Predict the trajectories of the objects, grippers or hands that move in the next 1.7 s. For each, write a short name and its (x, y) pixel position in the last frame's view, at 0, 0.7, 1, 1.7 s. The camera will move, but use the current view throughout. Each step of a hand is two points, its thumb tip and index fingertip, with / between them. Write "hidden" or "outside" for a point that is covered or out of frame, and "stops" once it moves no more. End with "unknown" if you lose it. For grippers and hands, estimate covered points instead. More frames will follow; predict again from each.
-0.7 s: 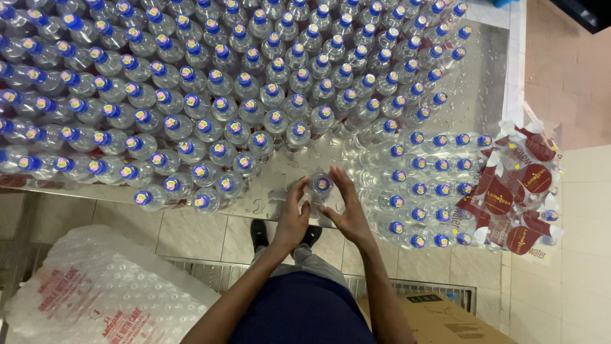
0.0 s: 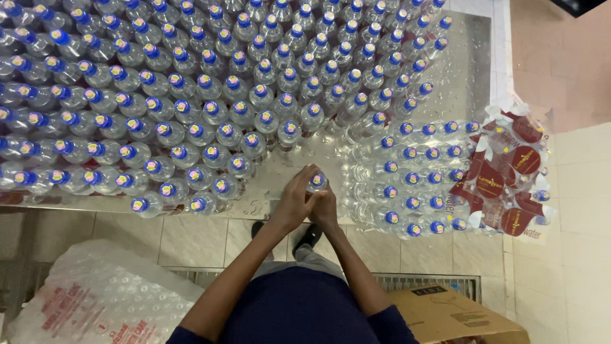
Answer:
clear water bottle with blue cap: (317, 185) (290, 165) (290, 162) (306, 162)
left hand: (327, 194)/(319, 168) (298, 167)/(289, 156) (287, 163)/(281, 147) (387, 193)/(386, 182)
right hand: (303, 190)/(315, 180) (319, 209)/(331, 180) (484, 194)/(489, 179) (481, 182)/(482, 177)

